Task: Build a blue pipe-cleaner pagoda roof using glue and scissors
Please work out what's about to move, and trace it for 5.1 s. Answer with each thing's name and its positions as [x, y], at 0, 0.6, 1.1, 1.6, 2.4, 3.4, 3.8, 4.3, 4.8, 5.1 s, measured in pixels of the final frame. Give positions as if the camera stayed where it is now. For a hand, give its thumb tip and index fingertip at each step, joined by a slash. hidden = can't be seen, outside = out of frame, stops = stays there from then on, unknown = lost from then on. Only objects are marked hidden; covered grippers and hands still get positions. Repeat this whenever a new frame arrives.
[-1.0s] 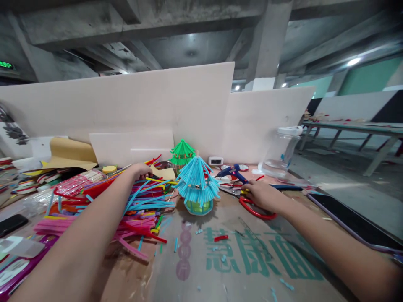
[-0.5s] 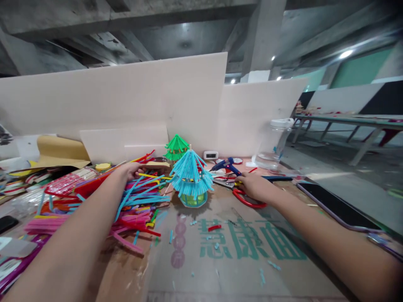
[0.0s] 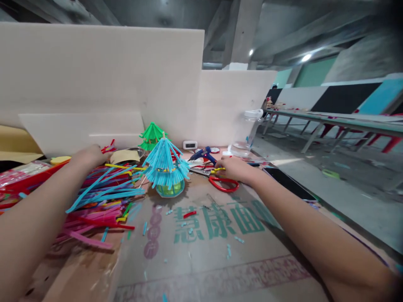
blue pipe-cleaner pagoda: [167, 167] [167, 167] [167, 167] [167, 167] [167, 167] [166, 170] [163, 171] [162, 172] [158, 169] [162, 172]
red and yellow handled scissors: [217, 175] [217, 175] [217, 175] [217, 175] [217, 175] [220, 163] [209, 174] stops
left hand: [123, 151]/[112, 150] [142, 138]/[143, 138] [159, 151]/[162, 150] [85, 113]/[94, 130] [128, 123]/[128, 133] [165, 141]/[167, 139] [164, 139]/[161, 141] [162, 139]/[165, 141] [159, 136]/[157, 139] [152, 128]/[153, 134]
right hand: [217, 173]/[217, 170] [220, 214]/[206, 197] [203, 180]/[205, 182] [204, 151]/[198, 144] [204, 160]/[200, 159] [216, 170]/[211, 159] [209, 178]/[206, 169] stops

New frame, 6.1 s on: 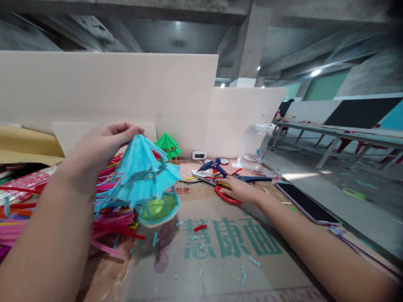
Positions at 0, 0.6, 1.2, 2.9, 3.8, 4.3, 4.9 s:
blue pipe-cleaner pagoda: [145, 179] [145, 185] [178, 183] [181, 185] [178, 188] [174, 195] [168, 203]
red and yellow handled scissors: [219, 185] [219, 185] [219, 185] hidden [229, 165] [226, 172] [227, 174]
left hand: [144, 129]/[145, 135] [151, 140]/[148, 146] [181, 138]/[183, 142] [170, 140]/[170, 141] [175, 138]/[178, 146] unknown

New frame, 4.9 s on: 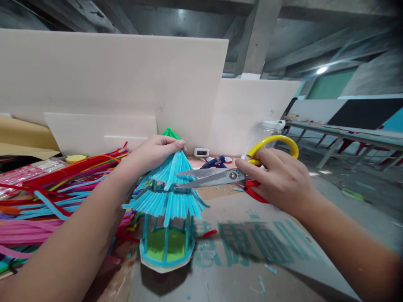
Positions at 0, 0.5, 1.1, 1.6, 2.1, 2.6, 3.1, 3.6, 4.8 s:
blue pipe-cleaner pagoda: [169, 205] [173, 210] [171, 209] [186, 216] [185, 213] [186, 215] [187, 216] [184, 204] [184, 182]
red and yellow handled scissors: [237, 175] [239, 176] [237, 178] [238, 177] [238, 181] [234, 183] [234, 186] [241, 183] [223, 194]
left hand: [186, 143]/[185, 152] [189, 143]/[186, 153] [191, 143]/[187, 154] [201, 140]/[197, 152] [201, 140]/[197, 153] [203, 144]/[198, 155] [205, 145]/[202, 157] [198, 139]/[195, 151] [190, 144]/[189, 148]
right hand: [249, 167]/[237, 163] [251, 165]/[238, 161] [250, 167]/[237, 162] [249, 167]/[238, 162] [249, 172]/[237, 165] [245, 172]/[234, 166] [246, 174]/[233, 168] [247, 172]/[238, 164] [221, 195]/[216, 185]

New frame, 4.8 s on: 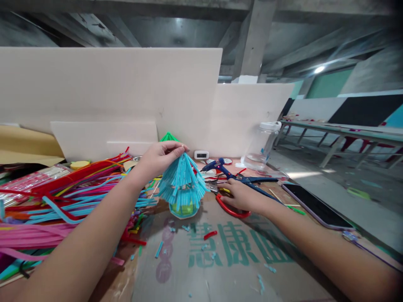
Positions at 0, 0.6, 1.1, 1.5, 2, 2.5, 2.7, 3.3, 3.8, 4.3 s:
red and yellow handled scissors: [222, 195] [215, 191] stops
left hand: [188, 149]/[188, 152] [191, 172]/[193, 156] [188, 149]/[183, 155] [186, 152]/[183, 155] [174, 139]/[173, 141] [184, 147]/[183, 152] [183, 149]/[185, 151] [179, 183]/[163, 191] [158, 172]/[155, 180] [174, 179]/[159, 188]

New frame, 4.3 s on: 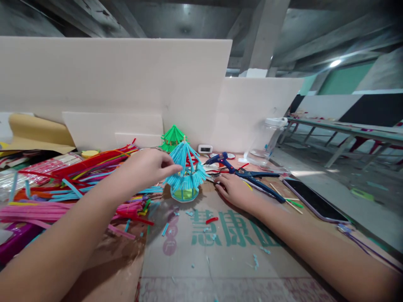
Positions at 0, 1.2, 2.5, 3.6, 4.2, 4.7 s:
long light-blue pipe cleaner: hidden hidden hidden hidden [145, 117] [217, 188]
left hand: [181, 167]/[167, 175] [178, 167]/[173, 169] [169, 171]/[161, 174] [128, 173]/[123, 175] [147, 129]/[142, 136] [215, 195]/[205, 199]
right hand: [217, 185]/[215, 185] [218, 185]/[216, 184] [217, 185]/[215, 183] [207, 195]/[205, 197] [209, 193]/[207, 195] [252, 145]/[231, 148]

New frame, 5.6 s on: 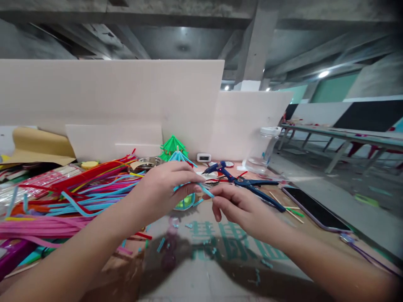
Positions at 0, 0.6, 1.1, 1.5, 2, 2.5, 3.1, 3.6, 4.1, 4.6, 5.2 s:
long light-blue pipe cleaner: [207, 192] [210, 178] [224, 152] [215, 160] [362, 132] [281, 143] [293, 145] [292, 137] [292, 140] [254, 166] [210, 183]
left hand: [197, 185]/[204, 180] [173, 155]/[169, 155] [160, 144]/[158, 146] [162, 145]/[161, 142] [225, 108]/[220, 111] [212, 126]/[210, 129] [211, 126]/[210, 129] [206, 123]/[204, 126] [209, 126]/[206, 129] [200, 138]/[195, 144] [176, 138]/[176, 136]
right hand: [212, 197]/[207, 205] [222, 186]/[217, 193] [193, 254]/[177, 242] [250, 228]/[230, 221] [220, 241]/[208, 217] [208, 244]/[195, 221] outside [272, 293]/[242, 287] [287, 244]/[252, 260] [223, 197]/[219, 205] [209, 187]/[223, 208]

